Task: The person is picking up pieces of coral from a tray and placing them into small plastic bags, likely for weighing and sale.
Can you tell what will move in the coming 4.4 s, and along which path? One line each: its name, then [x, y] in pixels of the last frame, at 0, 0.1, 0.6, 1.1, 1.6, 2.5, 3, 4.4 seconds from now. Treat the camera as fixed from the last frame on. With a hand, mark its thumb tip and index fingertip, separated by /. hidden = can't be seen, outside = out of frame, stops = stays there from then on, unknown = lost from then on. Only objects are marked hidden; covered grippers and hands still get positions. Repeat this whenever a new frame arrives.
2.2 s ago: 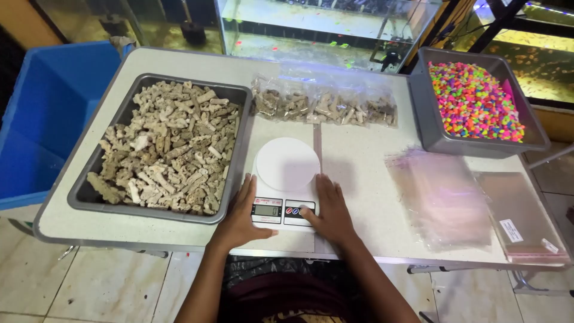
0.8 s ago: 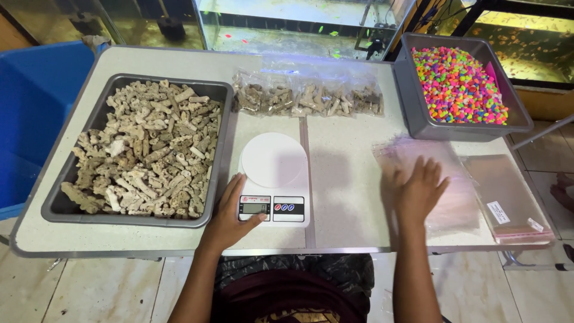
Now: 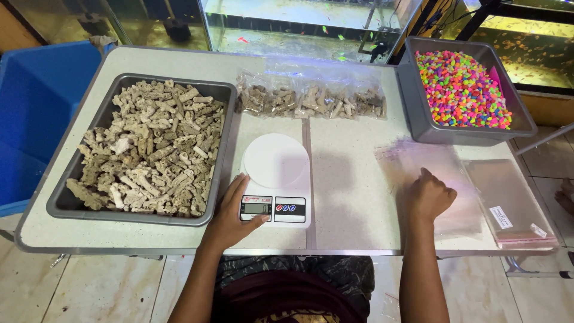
clear plastic bag: [430, 187] [430, 187] [428, 186] [381, 176] [290, 194] [287, 214] [287, 226] [284, 224]
left hand: [267, 220]/[246, 179] [267, 220]/[246, 179] [267, 220]/[246, 179] [266, 220]/[249, 180] [277, 207]/[272, 194] [276, 214]/[275, 201] [282, 215]/[274, 214] [253, 206]/[256, 210]
right hand: [422, 178]/[421, 172] [425, 178]/[425, 171] [432, 168]/[431, 169] [383, 180]/[385, 196] [282, 233]/[286, 231] [310, 206]/[311, 213] [309, 213]/[322, 200] [309, 217]/[308, 216]

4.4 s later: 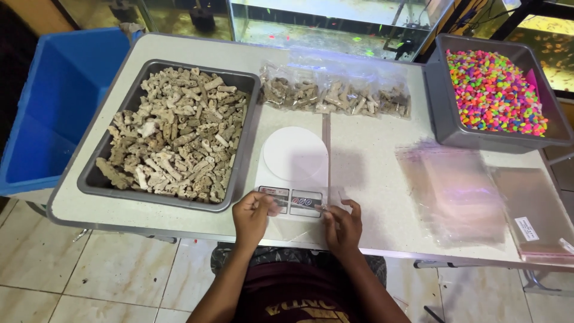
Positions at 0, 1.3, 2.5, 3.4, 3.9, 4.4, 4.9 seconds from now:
clear plastic bag: [301, 215] [292, 195] [290, 183] [295, 189] [296, 189] [294, 178] [300, 160]
long beige coral stick: hidden hidden [220, 81] [308, 157] [295, 169] [292, 181] [295, 173]
left hand: [270, 196]/[274, 200] [277, 173]/[278, 174] [270, 172]/[273, 172] [277, 174]/[277, 173] [278, 174]/[279, 169] [281, 167]/[285, 166] [283, 142]/[288, 141]
right hand: [326, 211]/[325, 211] [273, 140]/[277, 137] [229, 83]/[224, 75] [324, 148]/[320, 141] [312, 160]/[307, 153] [304, 171]/[299, 166] [321, 146]/[333, 115]

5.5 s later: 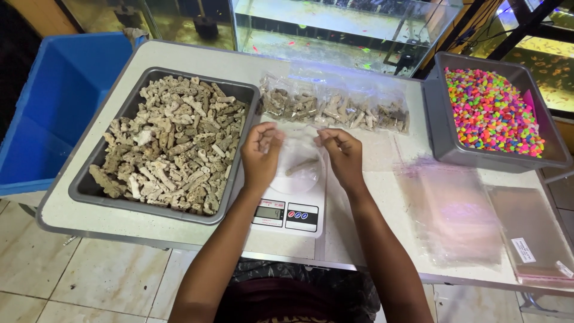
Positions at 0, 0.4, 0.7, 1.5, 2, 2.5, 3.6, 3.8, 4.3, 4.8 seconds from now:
clear plastic bag: [299, 161] [304, 162] [303, 160] [296, 154] [298, 155] [299, 154] [300, 158] [302, 173] [304, 175] [302, 156]
left hand: [281, 134]/[275, 126] [302, 149]/[291, 147] [299, 141]/[291, 141] [281, 128]/[281, 126] [284, 128]/[284, 131] [288, 146]/[294, 130] [305, 151]/[306, 140] [304, 150]/[303, 142] [279, 166]/[295, 160] [281, 149]/[289, 151]
right hand: [322, 133]/[317, 131] [321, 141]/[315, 136] [320, 142]/[317, 138] [319, 142]/[322, 132] [324, 141]/[329, 139] [315, 150]/[314, 146] [315, 146]/[311, 142] [346, 152]/[345, 140] [319, 185]/[321, 185] [318, 162]/[310, 149]

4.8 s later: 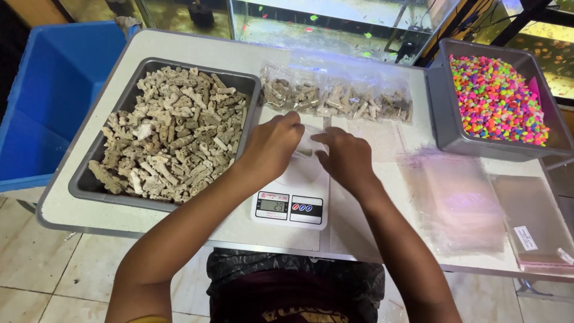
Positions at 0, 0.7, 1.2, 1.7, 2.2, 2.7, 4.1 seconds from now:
clear plastic bag: [306, 148] [310, 137] [305, 134] [308, 134] [297, 135] [293, 132] [302, 134]
long beige coral stick: [302, 153] [310, 155] [299, 149] [299, 146] [291, 149] [290, 150] hidden
left hand: [284, 141]/[293, 142] [292, 133]/[302, 120] [289, 129]/[302, 118] [305, 125]/[307, 113] [290, 113]/[289, 96] [288, 115]/[292, 106] [306, 149]/[293, 143]
right hand: [321, 154]/[313, 141] [335, 134]/[322, 129] [336, 131]/[322, 126] [321, 126]/[316, 120] [330, 122]/[331, 109] [342, 137]/[343, 131] [315, 162]/[314, 152]

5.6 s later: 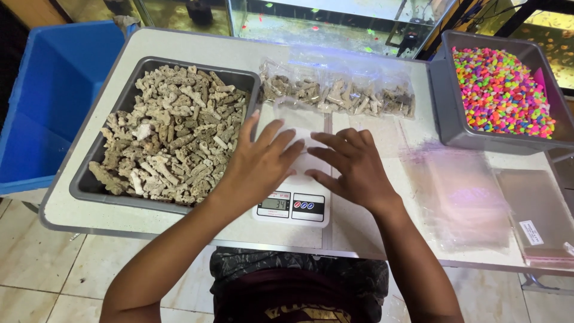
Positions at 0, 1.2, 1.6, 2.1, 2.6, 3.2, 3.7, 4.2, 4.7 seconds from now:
left hand: [292, 170]/[301, 147] [277, 114]/[277, 86] [270, 120]/[286, 99] [276, 136]/[289, 118] [254, 126]/[263, 105] [220, 148]/[221, 133] [234, 138]/[231, 132] [231, 136]/[236, 121] [233, 138]/[241, 130]
right hand: [310, 170]/[311, 152] [314, 125]/[320, 107] [313, 147]/[326, 113] [323, 149]/[325, 137] [321, 146]/[321, 142] stops

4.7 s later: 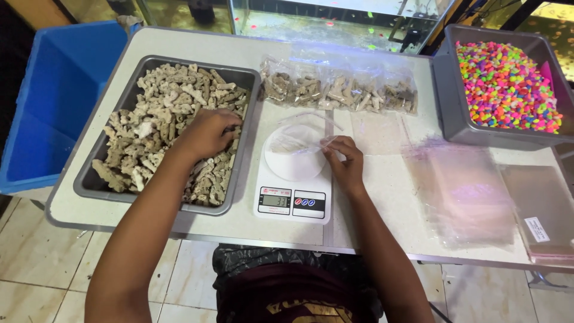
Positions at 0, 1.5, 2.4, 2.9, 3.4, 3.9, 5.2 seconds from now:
clear plastic bag: [300, 136] [300, 138] [309, 149] [302, 134] [298, 133] [297, 132] [303, 135]
long beige coral stick: [290, 147] [290, 147] [299, 144] [305, 142] [304, 141] [304, 140] [308, 143]
small bunch of rough coral pieces: [231, 128] [237, 112] [270, 134] [285, 144] [286, 145] [283, 143] [294, 146]
left hand: [234, 136]/[242, 128] [234, 121]/[240, 94] [303, 142]/[317, 120] [287, 110]/[295, 106] [284, 111]/[298, 106] [292, 115]/[298, 110] [274, 123]/[279, 119]
right hand: [323, 147]/[321, 143] [321, 148]/[319, 144] [320, 150]/[318, 146] [325, 146]/[323, 145] [317, 150]/[320, 138] [320, 150]/[322, 136] [336, 136]/[334, 139]

